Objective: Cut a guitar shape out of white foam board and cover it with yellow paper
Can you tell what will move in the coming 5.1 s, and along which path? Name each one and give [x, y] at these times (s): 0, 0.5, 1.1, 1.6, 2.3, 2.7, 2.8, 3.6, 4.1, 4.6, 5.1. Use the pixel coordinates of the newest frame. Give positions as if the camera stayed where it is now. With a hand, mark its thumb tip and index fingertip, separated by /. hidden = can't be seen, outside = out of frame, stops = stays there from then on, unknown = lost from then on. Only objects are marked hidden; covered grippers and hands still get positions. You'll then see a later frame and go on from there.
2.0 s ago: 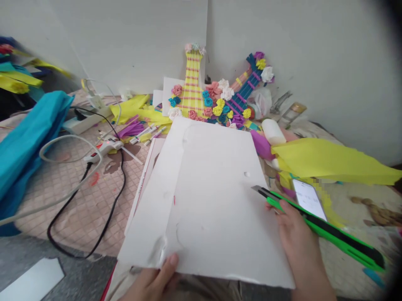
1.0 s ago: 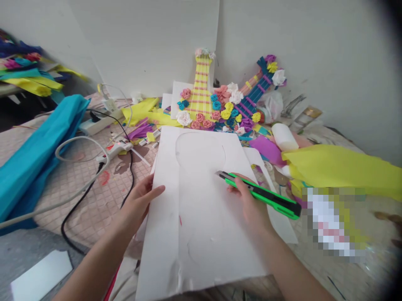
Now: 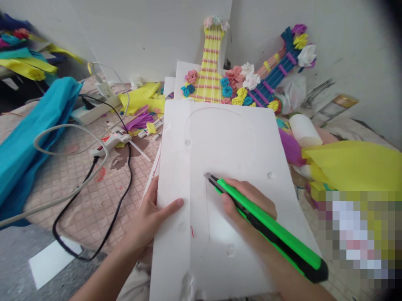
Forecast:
green and black utility knife: [264, 226] [269, 222] [264, 181] [250, 172] [258, 176] [271, 178] [284, 176] [269, 227] [267, 242] [274, 267] [276, 292]
white foam board: [225, 196] [226, 197] [230, 194] [230, 194] [231, 191] [232, 191] [228, 196] [225, 194] [221, 191] [219, 187] [217, 188]
left hand: [184, 196]/[171, 176] [183, 197]/[171, 174] [183, 196]/[170, 173] [182, 196]/[170, 174] [182, 197]/[169, 172] [182, 195]/[169, 172] [182, 196]/[169, 172] [181, 196]/[168, 171] [179, 194]/[163, 168] [177, 193]/[163, 171] [176, 193]/[162, 169]
right hand: [225, 195]/[222, 184] [225, 194]/[219, 184] [220, 170]/[216, 160] [210, 165]/[205, 155] [216, 167]/[211, 162] [224, 163]/[222, 155] [230, 160]/[226, 155] [225, 197]/[223, 184] [223, 207]/[221, 192] [225, 224]/[223, 209] [233, 256]/[230, 237]

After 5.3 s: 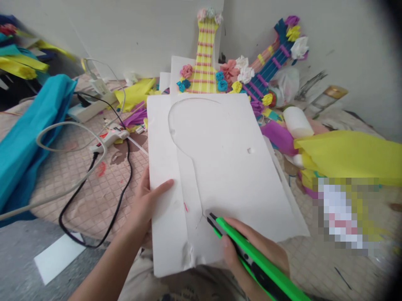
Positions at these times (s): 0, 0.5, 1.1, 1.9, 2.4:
green and black utility knife: [260, 264] [255, 271] [275, 256] [303, 187] [272, 184]
white foam board: [212, 174] [207, 170] [212, 171] [214, 183] [213, 197]
left hand: [174, 182]/[160, 162] [173, 181]/[158, 163] [174, 181]/[162, 162] [178, 184]/[165, 164] [167, 173]/[158, 150]
right hand: [227, 240]/[226, 222] [229, 248]/[231, 231] [229, 228]/[224, 223] [261, 173]/[255, 167] [246, 170]/[242, 167]

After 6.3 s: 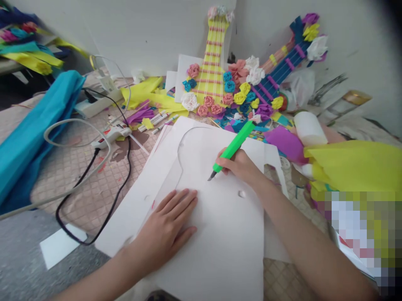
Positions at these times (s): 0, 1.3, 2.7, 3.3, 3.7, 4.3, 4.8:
green and black utility knife: [233, 149] [226, 148] [257, 178] [257, 172] [255, 170] [273, 167] [283, 190]
left hand: [192, 228]/[200, 200] [190, 224]/[202, 197] [190, 224]/[199, 201] [192, 226]/[199, 201] [191, 225]/[198, 200] [191, 226]/[200, 201] [175, 270]/[190, 226]
right hand: [215, 159]/[219, 165] [210, 161]/[216, 167] [223, 177]/[226, 172] [224, 177]/[226, 176] [223, 176]/[227, 178] [240, 168]/[242, 176] [245, 186]/[244, 183]

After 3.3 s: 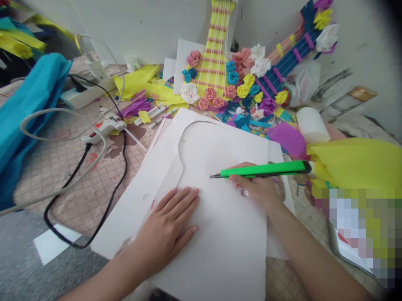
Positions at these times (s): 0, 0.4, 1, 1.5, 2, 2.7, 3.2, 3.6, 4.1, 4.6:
green and black utility knife: [263, 171] [260, 169] [281, 166] [293, 191] [251, 197] [227, 187] [228, 179] [231, 169] [236, 161] [240, 157]
left hand: [193, 227]/[201, 201] [193, 226]/[200, 200] [192, 227]/[202, 201] [177, 274]/[193, 228] [175, 281]/[189, 231] [172, 276]/[188, 232] stops
right hand: [228, 176]/[229, 174] [227, 175]/[230, 176] [245, 166]/[246, 175] [252, 186]/[250, 183] [222, 212]/[223, 206] [210, 205]/[212, 203] [211, 194]/[214, 194] [217, 184]/[216, 183] [219, 175]/[220, 173] [224, 167]/[225, 168]

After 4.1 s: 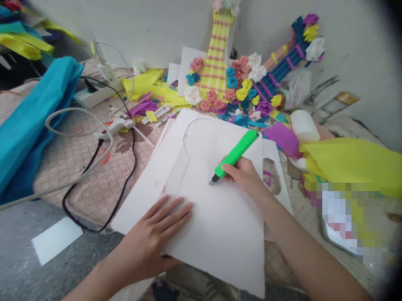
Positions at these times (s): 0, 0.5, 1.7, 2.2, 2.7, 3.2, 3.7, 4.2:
green and black utility knife: [236, 155] [240, 151] hidden [305, 220] [314, 233] [327, 225] [345, 228] [363, 232]
white foam board: [202, 190] [202, 190] [210, 193] [216, 190] [216, 192] [222, 190] [230, 187] [239, 183]
left hand: [178, 253]/[195, 215] [179, 253]/[195, 215] [199, 218]/[210, 184] [196, 208]/[208, 182] [196, 209]/[211, 185] [197, 229]/[214, 200] [177, 203]/[194, 178] [139, 185]/[144, 165]
right hand: [221, 167]/[222, 166] [226, 160]/[226, 162] unknown

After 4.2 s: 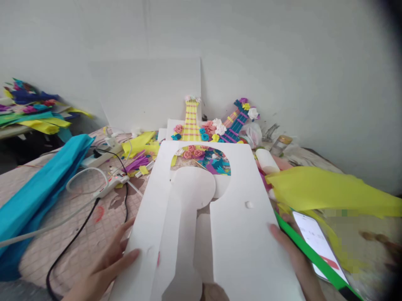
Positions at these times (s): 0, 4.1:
guitar-shaped white foam cutout: [188, 230] [188, 210]
left hand: [130, 240]/[136, 218] [185, 204]/[181, 189]

